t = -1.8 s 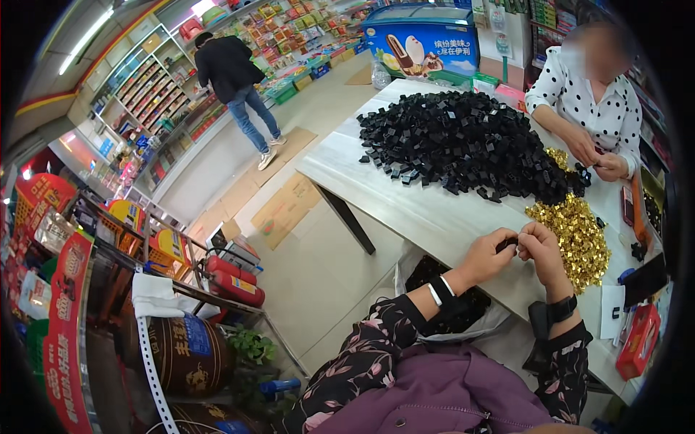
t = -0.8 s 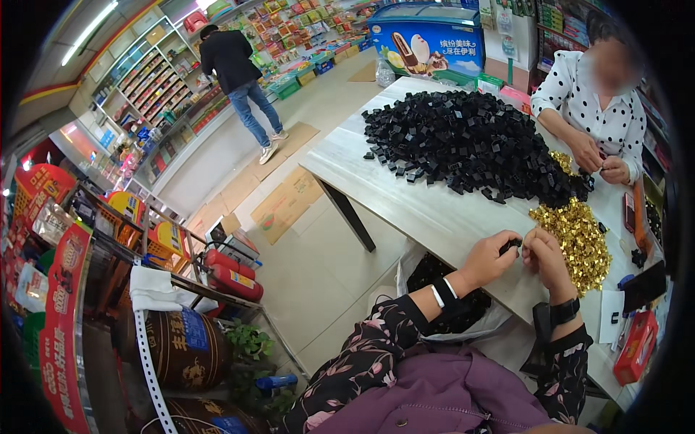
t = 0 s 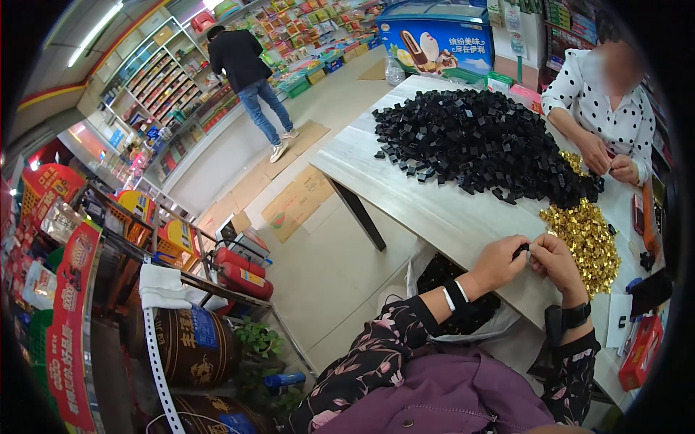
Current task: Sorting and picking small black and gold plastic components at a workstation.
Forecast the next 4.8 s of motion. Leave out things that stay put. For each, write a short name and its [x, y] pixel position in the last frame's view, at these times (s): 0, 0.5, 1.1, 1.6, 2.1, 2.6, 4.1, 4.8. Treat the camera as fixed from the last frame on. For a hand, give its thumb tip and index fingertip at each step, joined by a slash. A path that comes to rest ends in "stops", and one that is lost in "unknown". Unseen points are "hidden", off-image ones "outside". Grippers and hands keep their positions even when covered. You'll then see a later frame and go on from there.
small black plastic shell: [520, 251] [517, 243] [503, 241] [503, 242] [510, 246] [509, 247] hidden hidden
small gold clip: [530, 247] [527, 239] [514, 240] [510, 239] [512, 244] [513, 243] hidden hidden
small gold clip: hidden hidden [538, 235] [531, 233] [524, 245] [519, 245] hidden hidden
left hand: [524, 251]/[526, 241] [523, 249]/[526, 241] [513, 246]/[513, 236] [514, 244]/[515, 230] [515, 247]/[520, 236] [514, 251]/[520, 241] unknown
right hand: [534, 245]/[534, 252] [538, 239]/[536, 245] [545, 241]/[548, 239] [540, 236]/[542, 234] [532, 240]/[528, 237] [526, 245]/[525, 250] [519, 251]/[521, 246] [525, 250]/[527, 246]

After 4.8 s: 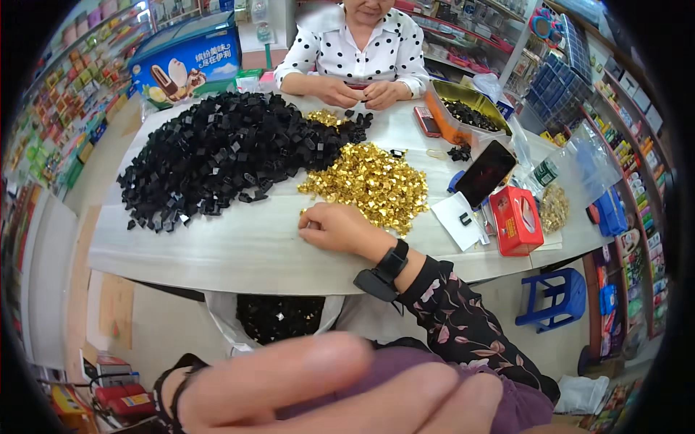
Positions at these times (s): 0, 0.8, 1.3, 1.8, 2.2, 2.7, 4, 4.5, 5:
left hand: [437, 420]/[414, 405] outside/[429, 433] [504, 369]/[513, 361] [243, 214]/[246, 211] [231, 214]/[230, 197] [249, 211]/[245, 201] [225, 248]/[224, 242] [230, 250]/[229, 246] [221, 256]/[222, 250]

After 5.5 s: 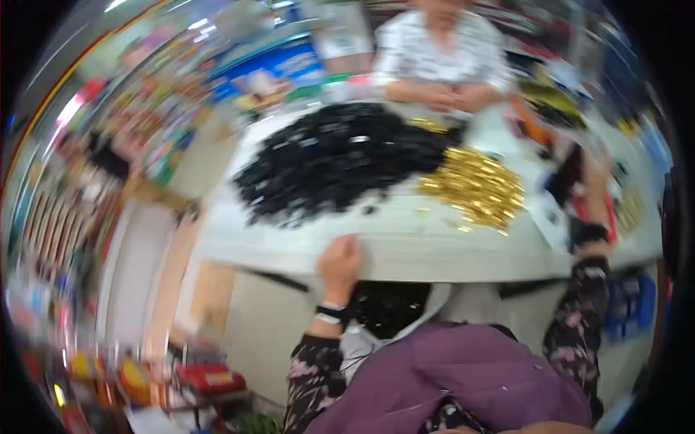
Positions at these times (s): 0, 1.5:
black smartphone: [567, 174] [319, 278]
left hand: [358, 241]/[357, 238] [287, 283]/[331, 261]
right hand: [594, 160]/[595, 153] [336, 228]/[327, 227]

